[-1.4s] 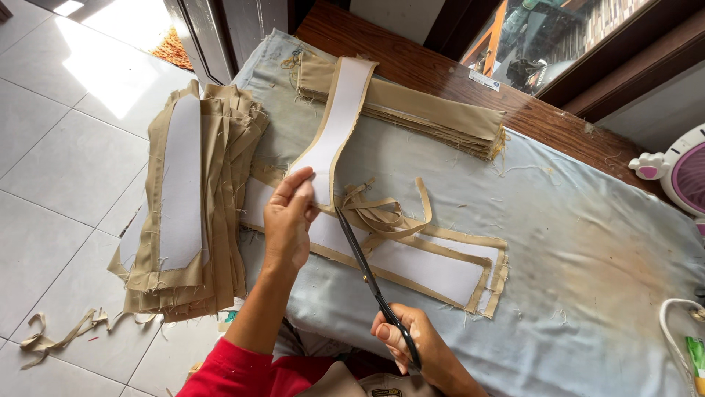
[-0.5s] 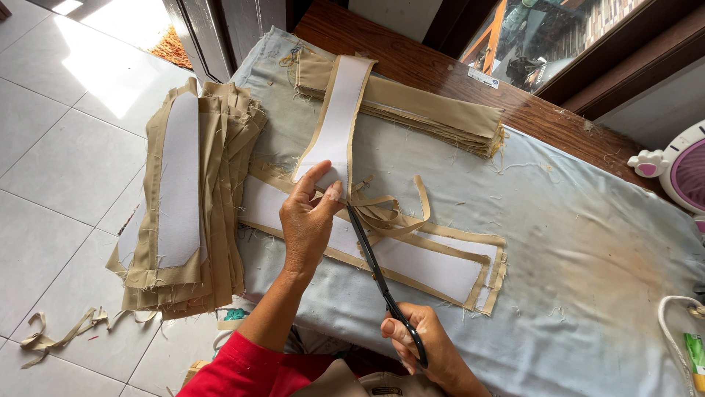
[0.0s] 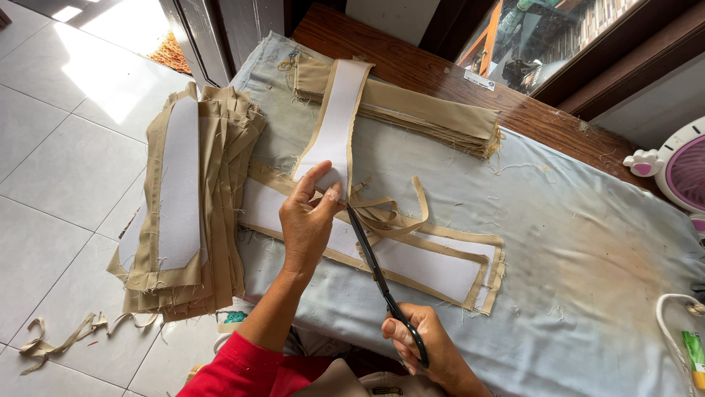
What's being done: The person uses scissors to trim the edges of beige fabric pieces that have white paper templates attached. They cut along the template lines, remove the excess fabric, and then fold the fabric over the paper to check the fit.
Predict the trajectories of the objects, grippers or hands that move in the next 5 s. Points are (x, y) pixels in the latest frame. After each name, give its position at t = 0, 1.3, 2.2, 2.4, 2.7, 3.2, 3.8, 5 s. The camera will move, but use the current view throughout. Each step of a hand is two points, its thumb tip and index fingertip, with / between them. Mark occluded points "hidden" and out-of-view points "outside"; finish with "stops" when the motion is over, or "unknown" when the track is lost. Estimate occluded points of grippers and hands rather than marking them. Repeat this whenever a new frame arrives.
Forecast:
black tailor scissors: (381, 283) (459, 229) (531, 212) stops
beige collar piece with white template: (336, 129) (338, 130) (331, 137) (333, 137) (334, 138) (334, 138) (356, 135) (374, 213)
bunch of beige fabric trimmings: (386, 215) (386, 215) (373, 216) (364, 205) (374, 209) hidden hidden hidden
left hand: (335, 188)/(331, 165) (324, 190)/(314, 169) (313, 195)/(308, 174) (310, 192)/(298, 169) (306, 191)/(302, 171) (306, 186)/(315, 174) (340, 165)/(351, 167) (349, 140)/(348, 127)
right hand: (382, 324)/(394, 339) (453, 270)/(456, 268) (377, 248)/(379, 192) (353, 207)/(340, 185) (383, 211)/(374, 206) unknown

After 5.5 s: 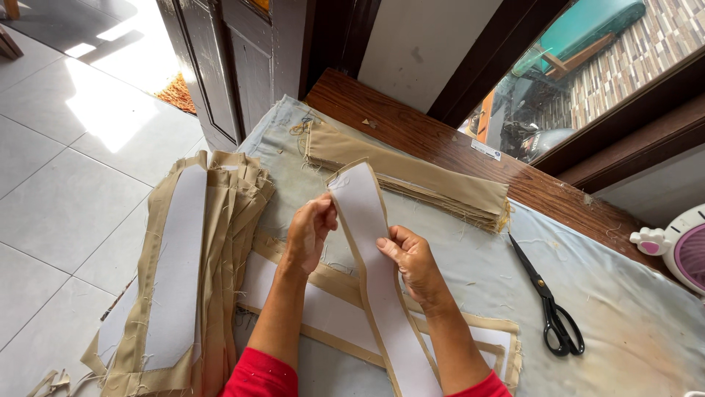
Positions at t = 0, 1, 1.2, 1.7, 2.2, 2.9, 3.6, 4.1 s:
beige collar piece with white template: (381, 285) (402, 311) (403, 316) (402, 326) (422, 331) (433, 364) (391, 374) (405, 340)
left hand: (330, 203)/(344, 192) (415, 250)/(411, 238) (410, 253)/(403, 238) (400, 259)/(369, 207) (394, 305)/(384, 291) (404, 364)/(402, 351) (384, 382)/(393, 360) (357, 316)/(366, 306)
right hand: (375, 238)/(376, 243) (423, 232)/(430, 223) (421, 239)/(422, 237) (380, 271)/(371, 245) (390, 288)/(382, 282) (403, 312)/(395, 309) (360, 340)/(353, 338) (394, 300)/(389, 298)

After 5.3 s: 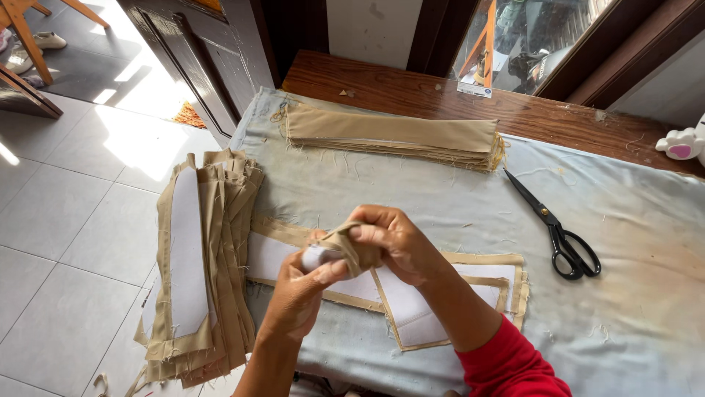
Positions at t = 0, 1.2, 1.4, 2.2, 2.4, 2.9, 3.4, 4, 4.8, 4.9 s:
beige collar piece with white template: (372, 262) (372, 254) (415, 249) (380, 249) (374, 236) (408, 243) (397, 225) (369, 265) (365, 270) (364, 273)
left hand: (341, 261)/(336, 264) (333, 224)/(340, 229) (351, 218)/(347, 232) (365, 222)/(357, 229) (352, 217)/(339, 206) (362, 234)/(365, 219) (309, 232)/(307, 211) (320, 233)/(334, 210) (351, 241)/(317, 208) (347, 244)/(337, 216)
right hand: (353, 230)/(352, 240) (349, 228)/(350, 216) (349, 219)/(361, 219) (370, 214)/(366, 207) (363, 217)/(359, 202) (364, 218)/(374, 228) (347, 246)/(348, 242) (346, 229)/(354, 228) (364, 207)/(363, 214) (368, 210)/(365, 211)

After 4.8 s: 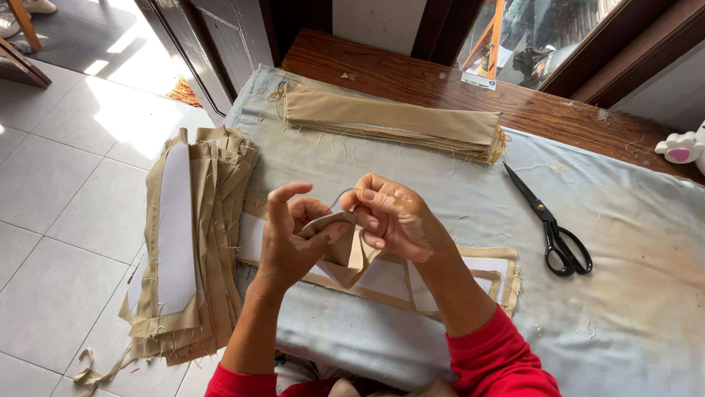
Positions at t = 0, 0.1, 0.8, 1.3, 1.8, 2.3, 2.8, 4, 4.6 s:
beige collar piece with white template: (358, 256) (357, 260) (361, 262) (371, 258) (344, 227) (356, 250) (318, 209) (355, 197) (362, 206)
left hand: (345, 227)/(312, 190) (341, 229)/(332, 200) (345, 229)/(345, 217) (350, 240)/(348, 232) (308, 173)/(307, 171) (291, 167)/(286, 167) (189, 136)/(194, 147) (377, 225)/(364, 226) (411, 243)/(414, 232)
right hand: (361, 192)/(359, 199) (364, 195)/(361, 196) (372, 191)/(365, 203) (389, 175)/(391, 184) (365, 251)/(347, 239) (371, 271)/(366, 258) (426, 256)/(416, 253) (403, 244)/(399, 233) (453, 239)/(449, 239)

